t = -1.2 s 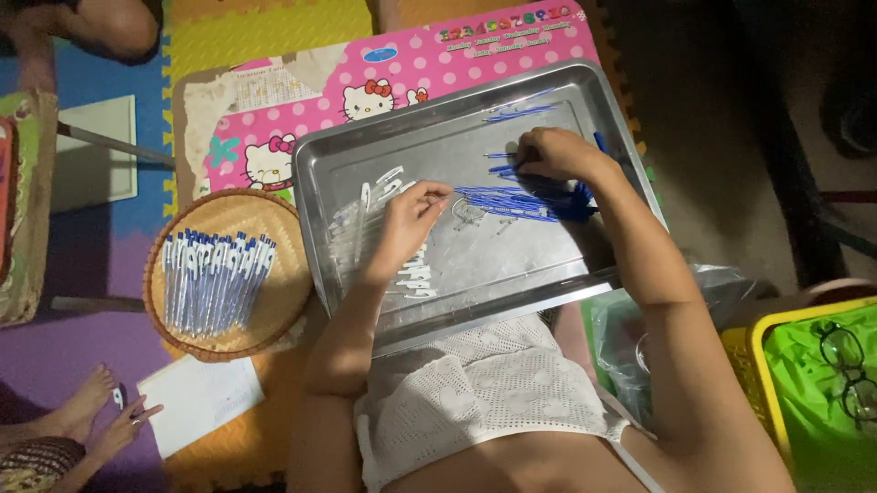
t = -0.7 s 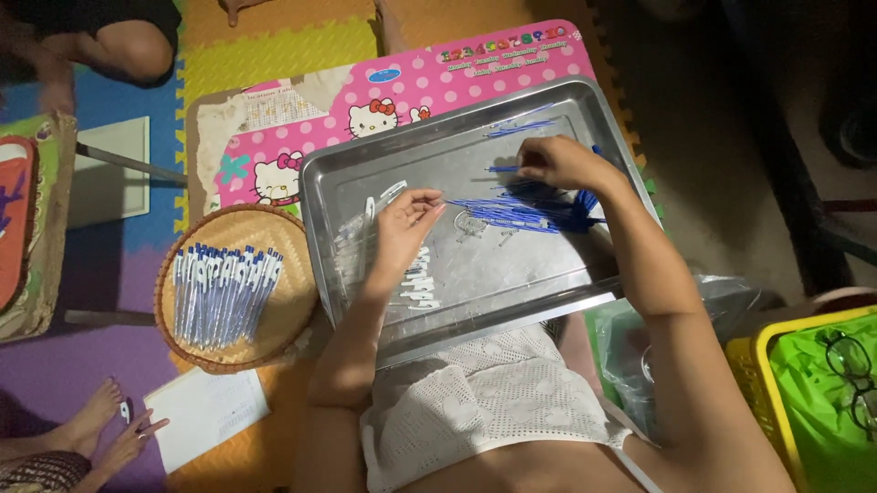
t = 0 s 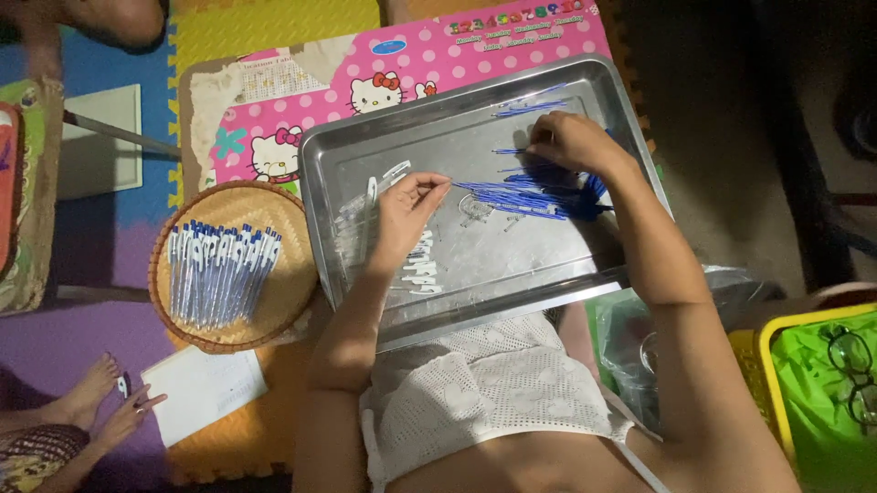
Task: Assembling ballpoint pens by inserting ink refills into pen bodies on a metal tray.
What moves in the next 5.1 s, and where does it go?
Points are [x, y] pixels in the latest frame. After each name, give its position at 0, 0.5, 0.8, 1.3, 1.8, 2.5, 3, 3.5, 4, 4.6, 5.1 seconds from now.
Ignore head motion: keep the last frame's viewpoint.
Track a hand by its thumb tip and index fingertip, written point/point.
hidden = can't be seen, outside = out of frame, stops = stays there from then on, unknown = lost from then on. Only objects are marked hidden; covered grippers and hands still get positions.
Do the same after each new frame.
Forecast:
thin blue ink refill: [521, 151] [526, 136] [482, 162] [480, 177] [496, 181] [534, 119] [525, 124] [505, 170] [500, 177] [502, 164] hidden
clear pen barrel with white clip: hidden hidden hidden hidden hidden [382, 181] [376, 186] [419, 201] [439, 211] [462, 203] [448, 191]
left hand: [448, 186]/[448, 180] [451, 193]/[446, 179] [421, 175]/[427, 168] [434, 182]/[436, 176] [463, 203]/[457, 190] [383, 161]/[381, 145] [383, 176]/[380, 160] [454, 196]/[437, 175] [462, 207]/[454, 192] [466, 209]/[467, 199] [450, 197]/[460, 182]
right hand: [535, 153]/[540, 144] [531, 141]/[526, 130] [489, 166]/[475, 159] [486, 177]/[471, 177] [478, 197]/[471, 180] [527, 122]/[511, 116] [528, 123]/[513, 121] [496, 167]/[483, 167] [498, 177]/[483, 181] [494, 173]/[498, 161] [505, 158]/[486, 118]

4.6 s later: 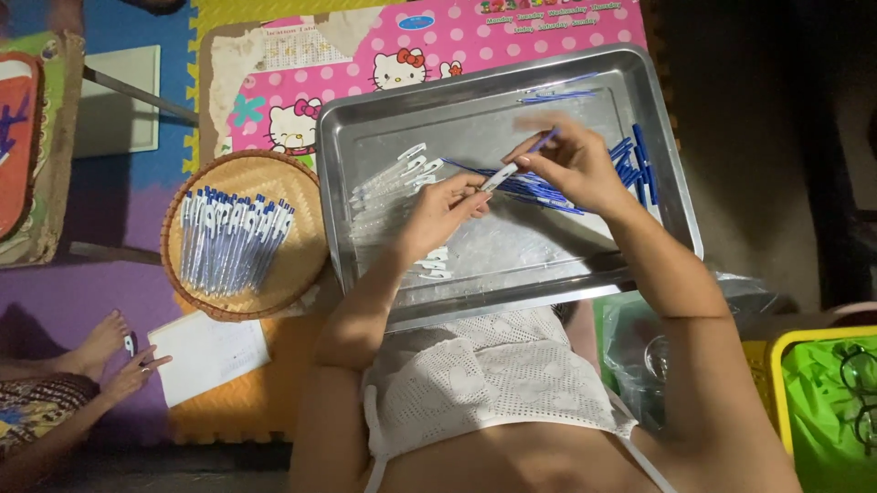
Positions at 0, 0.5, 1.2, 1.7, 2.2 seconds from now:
clear pen barrel with white clip: [482, 189] [470, 175] [442, 167] [476, 181] [475, 185]
blue pen plunger: hidden hidden hidden [523, 185] [539, 154]
left hand: [487, 195]/[488, 185] [472, 182]/[483, 167] [444, 163]/[452, 155] [480, 178]/[487, 170] [482, 185]/[487, 176]
right hand: [520, 159]/[525, 148] [533, 144]/[517, 101] [559, 179]/[559, 169] [515, 201]/[503, 186] [545, 164]/[536, 119]

